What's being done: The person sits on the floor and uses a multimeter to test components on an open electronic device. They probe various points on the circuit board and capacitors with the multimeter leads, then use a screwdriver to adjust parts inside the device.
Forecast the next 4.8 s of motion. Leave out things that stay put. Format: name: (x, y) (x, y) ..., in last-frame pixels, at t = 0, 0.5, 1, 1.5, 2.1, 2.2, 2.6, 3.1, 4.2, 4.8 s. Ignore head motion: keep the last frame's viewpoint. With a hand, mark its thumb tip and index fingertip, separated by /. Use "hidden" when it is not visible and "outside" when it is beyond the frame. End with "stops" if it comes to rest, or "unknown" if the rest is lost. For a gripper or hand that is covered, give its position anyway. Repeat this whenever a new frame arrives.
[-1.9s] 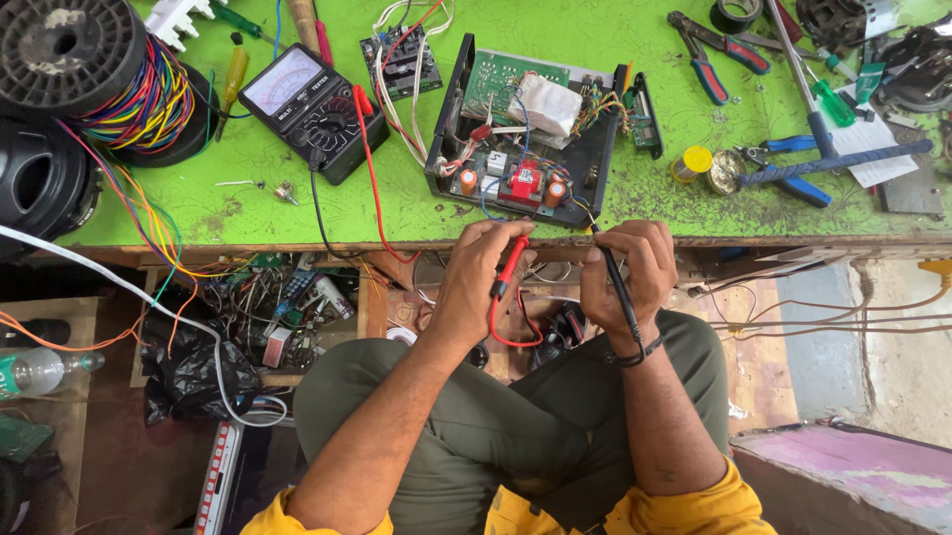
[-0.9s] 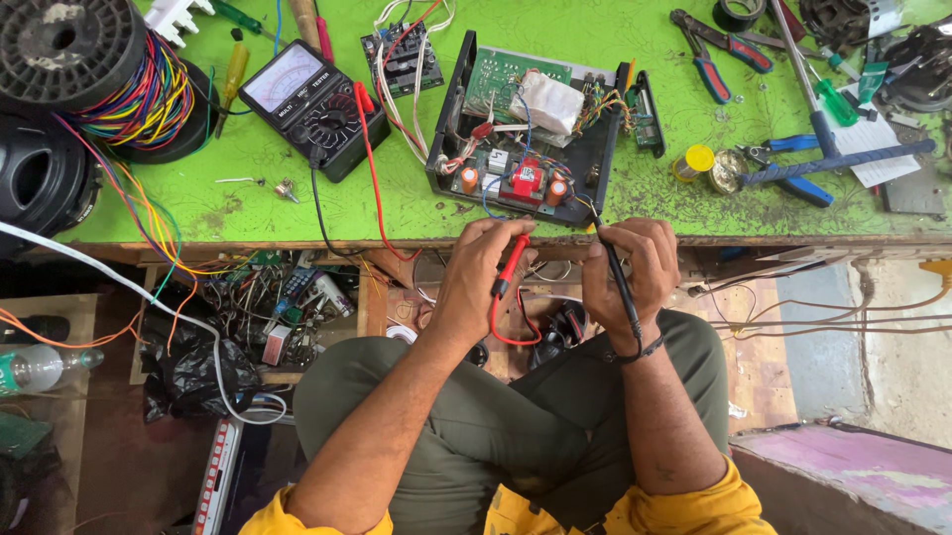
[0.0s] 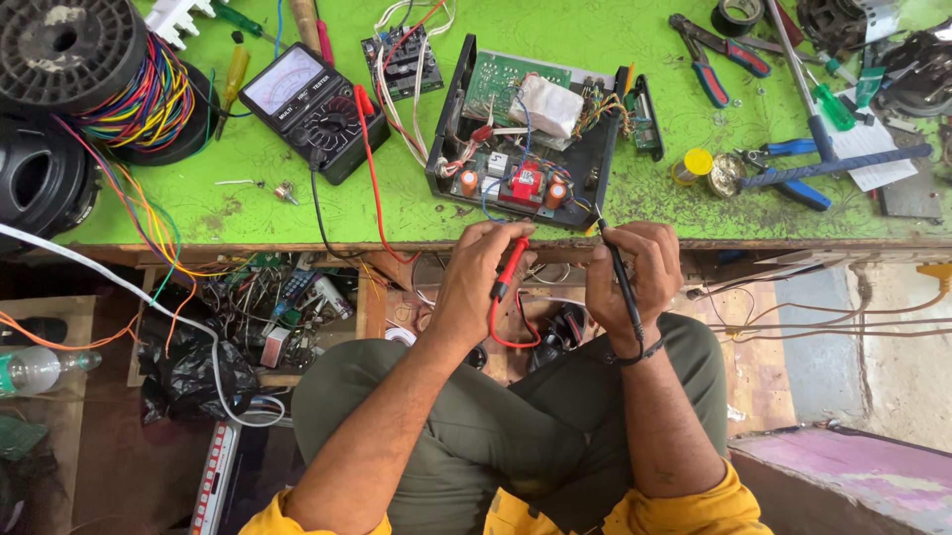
red multimeter probe: (510, 266) (404, 237) (394, 226) (399, 227) (402, 227) (403, 226) (404, 226) stops
black multimeter probe: (622, 278) (654, 248) (630, 267) (625, 259) (628, 267) (626, 268) (624, 267) (628, 265) (626, 266) (624, 272)
left hand: (519, 267)/(528, 226) (431, 217)/(440, 203) (416, 208)/(421, 189) (423, 207)/(428, 190) (429, 208)/(433, 191) (429, 208)/(434, 191) (432, 207)/(437, 191) stops
right hand: (605, 246)/(614, 235) (637, 221)/(653, 203) (611, 229)/(615, 226) (602, 229)/(619, 227) (605, 232)/(621, 234) (604, 232)/(616, 234) (602, 232)/(612, 232) (606, 235)/(623, 235) (602, 233)/(617, 229) (600, 235)/(612, 232)

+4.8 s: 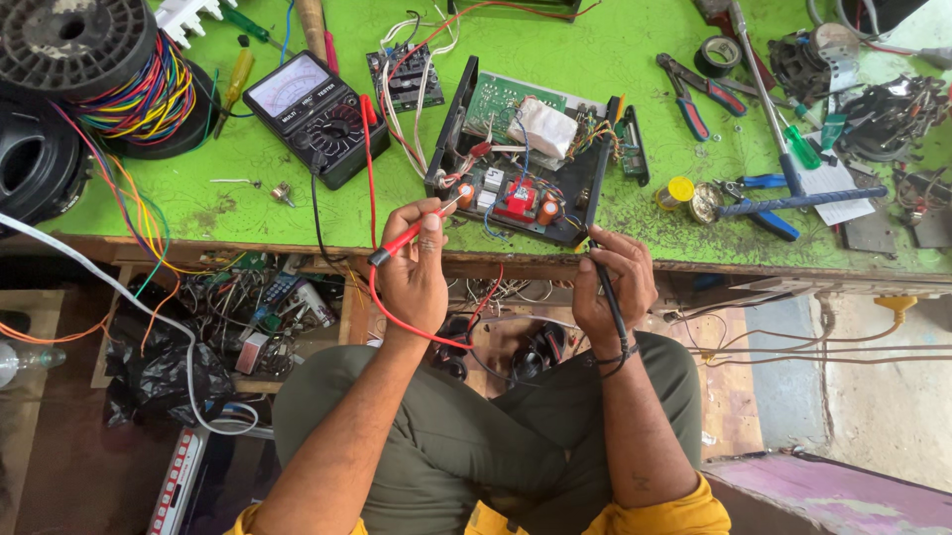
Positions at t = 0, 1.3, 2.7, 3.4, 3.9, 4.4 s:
red multimeter probe: (402, 239) (425, 231) (410, 231) stops

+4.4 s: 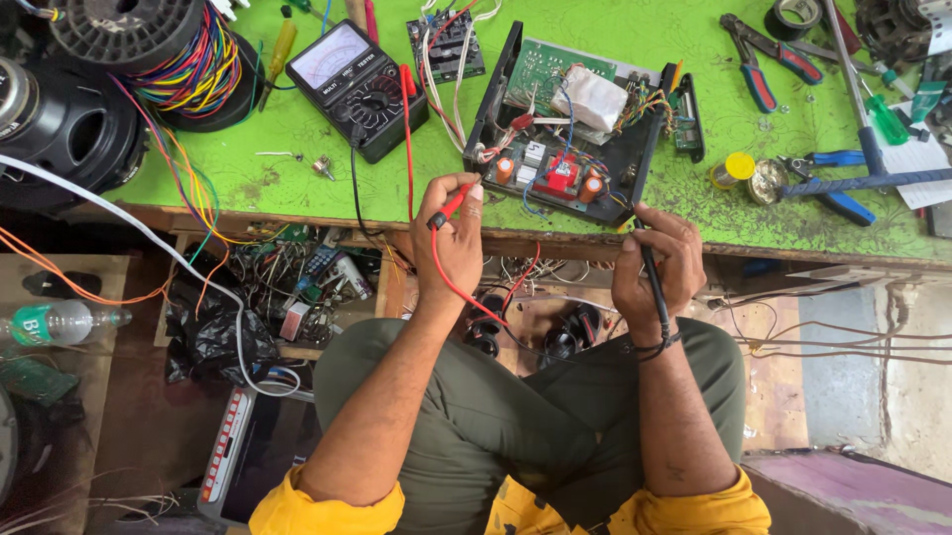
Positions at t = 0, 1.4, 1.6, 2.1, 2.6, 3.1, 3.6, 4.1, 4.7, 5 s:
red multimeter probe: (451, 205) (465, 210) (465, 210) (463, 210) (496, 254) (520, 264) (519, 263) (424, 209) (458, 226) (462, 225)
black multimeter probe: (652, 272) (649, 271) (648, 272) (649, 273) (631, 292) (601, 303) (599, 302) (653, 291) (642, 268) (643, 267)
left hand: (477, 188)/(472, 183) (486, 193)/(476, 187) (486, 193)/(475, 187) (485, 193)/(474, 186) (524, 233)/(519, 219) (561, 267)/(559, 251) (563, 269)/(559, 253) (469, 198)/(468, 190) (483, 207)/(478, 199) (486, 210)/(481, 198)
right hand: (633, 234)/(642, 232) (630, 234)/(641, 233) (630, 235)/(640, 233) (630, 236)/(640, 233) (605, 254)/(616, 251) (571, 259)/(582, 259) (570, 260)/(578, 261) (616, 243)/(635, 244) (625, 235)/(639, 230) (627, 234)/(639, 230)

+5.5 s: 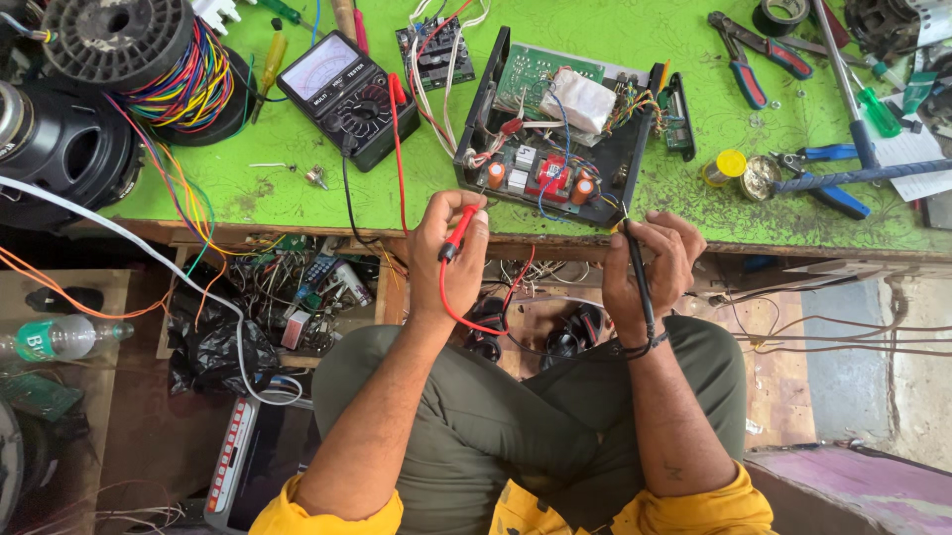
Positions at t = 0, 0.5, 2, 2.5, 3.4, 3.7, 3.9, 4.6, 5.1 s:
red multimeter probe: (460, 232) (461, 228) (453, 215) (448, 216) (447, 218) (448, 216) (448, 218) (445, 218) (462, 232)
black multimeter probe: (637, 267) (638, 266) (639, 265) (637, 266) (640, 268) (640, 267) (639, 267) (638, 268) (655, 274)
left hand: (480, 215)/(476, 202) (480, 214)/(475, 194) (476, 201)/(466, 184) (471, 201)/(463, 187) (472, 200)/(465, 190) (473, 201)/(466, 190) (473, 201)/(466, 191) (470, 203)/(465, 190) (488, 212)/(476, 196)
right hand: (620, 233)/(632, 228) (621, 232)/(632, 226) (622, 231)/(633, 226) (619, 232)/(631, 226) (621, 235)/(631, 227) (620, 234)/(631, 227) (621, 236)/(630, 228) (619, 235)/(628, 226) (636, 238)/(654, 231)

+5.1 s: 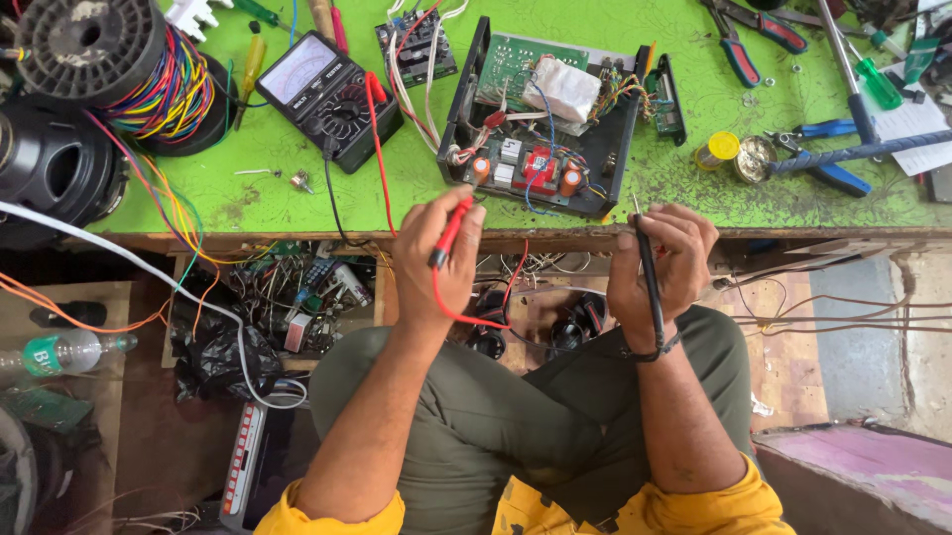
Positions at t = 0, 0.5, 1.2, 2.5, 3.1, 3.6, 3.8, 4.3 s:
red multimeter probe: (451, 230) (443, 249) (430, 242) (290, 452) hidden hidden hidden hidden
black multimeter probe: (649, 265) (685, 268) (748, 275) hidden hidden hidden hidden hidden
small black panel with circuit board: (668, 101) (668, 101) (668, 101) (668, 101) (654, 86) (654, 90) (650, 84) (655, 82)
left hand: (476, 209)/(464, 193) (468, 220)/(460, 197) (456, 219)/(451, 196) (274, 451)/(256, 430) (453, 281)/(432, 236) (553, 16)/(558, 4) (515, 17)/(522, 24) (596, 76)/(586, 54)
right hand: (628, 229)/(645, 220) outside (698, 240)/(704, 220) (500, 382)/(486, 367) (639, 115)/(658, 100) (666, 112)/(690, 81) (635, 117)/(669, 80) (640, 125)/(675, 77)

